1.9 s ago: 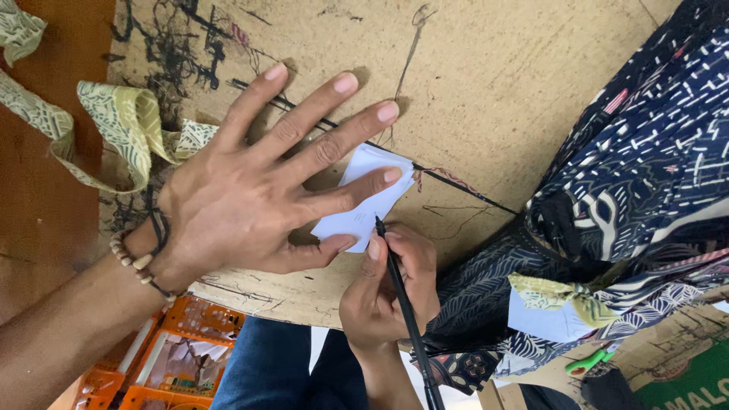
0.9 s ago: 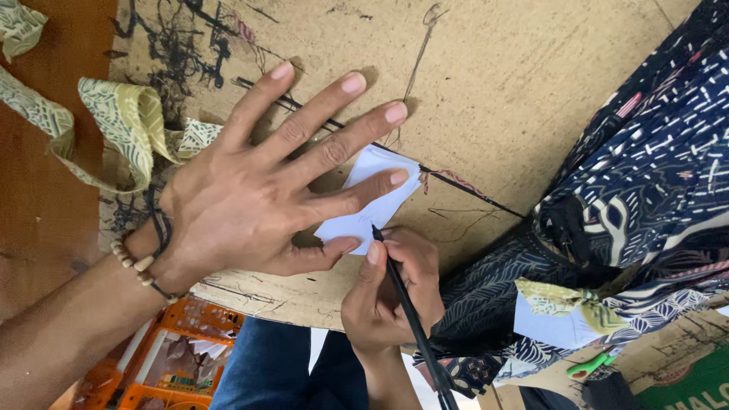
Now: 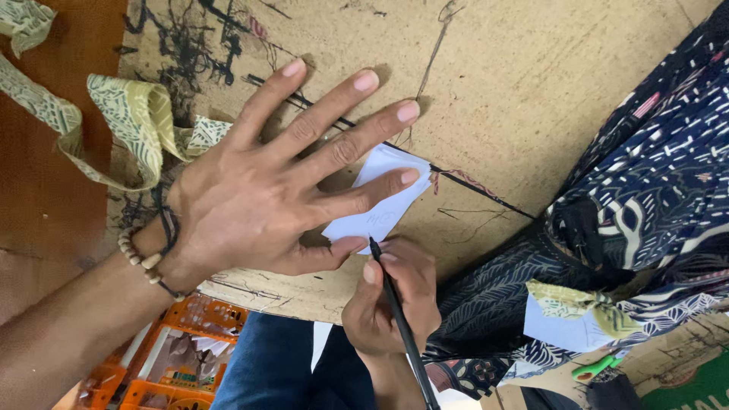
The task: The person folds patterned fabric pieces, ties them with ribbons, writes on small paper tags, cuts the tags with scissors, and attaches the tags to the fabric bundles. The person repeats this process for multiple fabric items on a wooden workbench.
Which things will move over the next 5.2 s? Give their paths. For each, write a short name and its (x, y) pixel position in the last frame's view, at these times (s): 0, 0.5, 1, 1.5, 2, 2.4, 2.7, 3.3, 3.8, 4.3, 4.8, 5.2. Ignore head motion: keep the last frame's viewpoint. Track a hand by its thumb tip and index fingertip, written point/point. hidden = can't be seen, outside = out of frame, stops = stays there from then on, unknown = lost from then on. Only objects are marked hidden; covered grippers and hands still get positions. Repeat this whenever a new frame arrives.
black pen: (404, 328) (408, 329) (468, 215) (547, 67) stops
white paper tag: (379, 207) (378, 207) (375, 196) (366, 196) (387, 289) outside outside outside outside outside outside outside
green-handled scissors: (604, 363) (604, 363) (604, 363) (604, 363) (604, 363) (604, 363) (604, 363) outside outside outside outside outside
left hand: (361, 256)/(416, 183) (364, 255)/(417, 185) (365, 242)/(395, 136) (348, 237)/(378, 126) (352, 319)/(377, 224) outside outside outside outside outside outside outside
right hand: (369, 262)/(388, 254) (379, 256)/(398, 255) (457, 229)/(464, 221) (375, 199)/(439, 170) (402, 281)/(418, 277) outside outside outside outside outside outside outside

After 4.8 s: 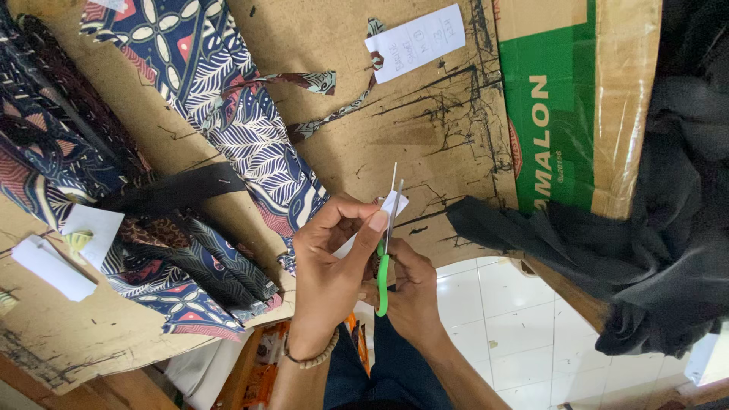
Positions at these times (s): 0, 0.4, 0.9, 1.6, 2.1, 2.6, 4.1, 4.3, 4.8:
white paper tag: (385, 211) (356, 224) (340, 218) (350, 235) (344, 228) (319, 234) (137, 284) (45, 316) outside
green-handled scissors: (386, 245) (403, 251) (391, 250) (401, 262) (395, 249) (380, 257) (423, 172) (430, 158) (417, 127)
left hand: (383, 220)/(381, 217) (356, 229)/(364, 216) (349, 224)/(345, 216) (357, 239)/(360, 227) (354, 232)/(345, 227) (329, 239)/(327, 234) (126, 294)/(141, 285) (46, 329)/(44, 328) outside
right hand: (352, 293)/(367, 251) (384, 315)/(379, 254) (375, 320)/(381, 250) (394, 324)/(387, 259) (388, 311)/(386, 264) (377, 316)/(376, 277) (403, 214)/(426, 202) (410, 199)/(434, 178) outside

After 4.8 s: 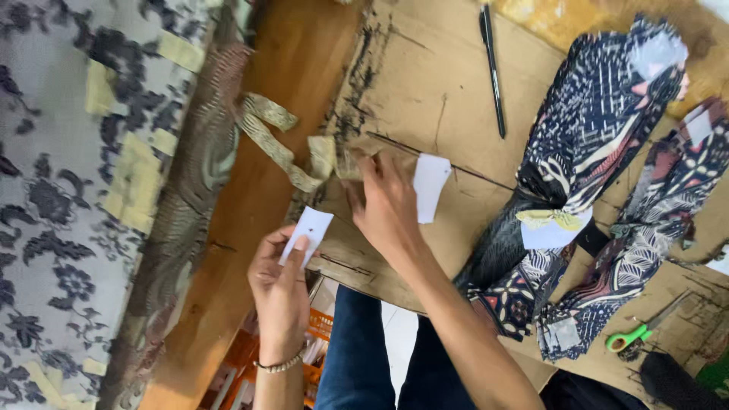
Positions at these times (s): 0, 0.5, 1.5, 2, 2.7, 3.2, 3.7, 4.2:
white paper tag: (306, 236) (288, 231) hidden outside outside outside outside outside
pale yellow patterned ribbon: (298, 177) (273, 165) hidden outside outside outside outside outside
left hand: (302, 243)/(300, 232) (259, 237)/(259, 240) unknown
right hand: (354, 182)/(358, 155) (371, 191)/(367, 180) unknown

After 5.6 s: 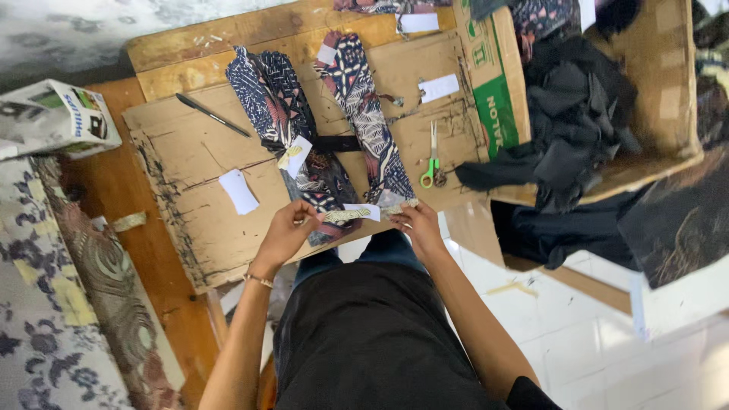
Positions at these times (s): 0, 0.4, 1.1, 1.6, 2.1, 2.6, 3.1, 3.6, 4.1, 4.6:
white paper tag: (361, 212) (278, 211) (249, 195) (240, 202) stops
pale yellow patterned ribbon: (351, 213) (251, 222) (235, 207) (215, 207) stops
long navy leaf-patterned fabric bundle: (369, 125) (369, 125) (369, 124) (379, 89) (418, 98) (551, 103) (343, 201) (224, 234) (213, 207) (209, 194)
left hand: (321, 215)/(316, 216) (241, 201)/(203, 193) (237, 185)/(216, 173) (371, 118)/(349, 108) (399, 147)/(373, 144) (516, 177)/(479, 123) (370, 266)/(366, 248) (248, 282)/(261, 273) (231, 239)/(253, 235) (240, 238)/(233, 235)
right hand: (403, 202)/(397, 201) (344, 197)/(336, 203) (336, 83)/(349, 51) (366, 73)/(373, 70) (427, 62)/(426, 60) (550, 120)/(557, 98) (317, 192)/(311, 156) (176, 176)/(170, 153) (169, 139)/(152, 98) (168, 154)/(162, 108)

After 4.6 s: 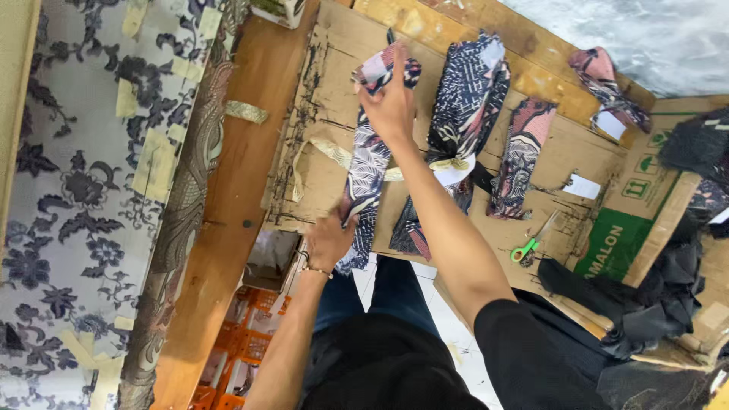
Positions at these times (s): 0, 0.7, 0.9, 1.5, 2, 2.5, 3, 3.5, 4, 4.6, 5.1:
white paper tag: (366, 180) (366, 180) (366, 180) (366, 180) (366, 180) (366, 180) (366, 180) (366, 180) (377, 177) (380, 183) (386, 186)
pale yellow patterned ribbon: (334, 151) (339, 159) (369, 167) (363, 167) (370, 157) (362, 164) (363, 169) (363, 166) (367, 167) (377, 167) (385, 151)
long navy leaf-patterned fabric bundle: (368, 162) (366, 156) (366, 156) (366, 156) (356, 155) (354, 159) (366, 158) (368, 157) (365, 163) (378, 167) (383, 178)
left hand: (354, 220)/(341, 208) (334, 162)/(333, 151) (339, 165)/(333, 160) (359, 168)/(367, 171) (368, 166)/(368, 160) (372, 168)/(383, 169) (374, 177)/(380, 176) (367, 181)/(365, 195) (358, 201)/(357, 210) (358, 162)/(367, 171) (389, 173)/(393, 169)
right hand: (363, 94)/(402, 51) (396, 191)/(392, 178) (388, 192)/(388, 163) (379, 188)/(379, 179) (373, 166)/(375, 165) (367, 155)/(365, 155) (380, 163)/(366, 142) (391, 157)/(383, 153) (394, 152)/(383, 134) (406, 191)/(402, 180) (383, 155)/(387, 156)

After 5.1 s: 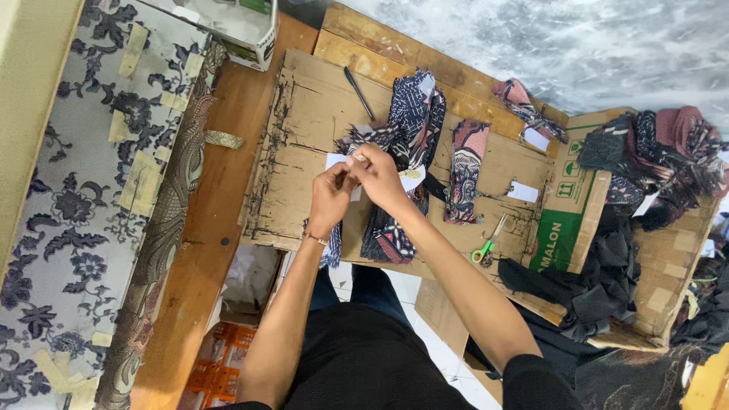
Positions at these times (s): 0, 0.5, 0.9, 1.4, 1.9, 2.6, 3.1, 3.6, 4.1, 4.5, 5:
white paper tag: (354, 191) hidden hidden hidden hidden (408, 227) hidden hidden hidden hidden hidden
pale yellow patterned ribbon: (352, 163) (337, 156) (340, 159) (352, 170) (367, 168) (405, 216) (403, 204) (437, 174) (446, 178) (435, 181) (446, 178)
long navy leaf-patterned fabric bundle: (347, 177) (347, 190) (347, 183) (354, 178) (367, 163) (413, 179) (409, 179) (434, 153) (431, 150) (426, 149) (433, 148)
short pink and navy fabric piece: (466, 170) (466, 170) (466, 170) (466, 170) (466, 170) (466, 170) (466, 170) (466, 170) (472, 166) (466, 167) (499, 166)
left hand: (354, 177)/(358, 173) (347, 166)/(342, 156) (352, 170)/(342, 151) (340, 171)/(352, 155) (352, 192)/(363, 180) (411, 244)/(408, 237) (413, 222)/(411, 208) (444, 183)/(425, 164) (464, 185)/(424, 152) (457, 194)/(418, 158) (461, 202)/(428, 165)
right hand: (347, 160)/(351, 162) (356, 179)/(352, 141) (358, 177)/(351, 144) (362, 170)/(349, 151) (397, 166)/(389, 149) (403, 183)/(408, 163) (422, 144)/(429, 107) (479, 170)/(486, 159) (486, 208)/(509, 181) (491, 206)/(524, 172) (518, 195)/(553, 165)

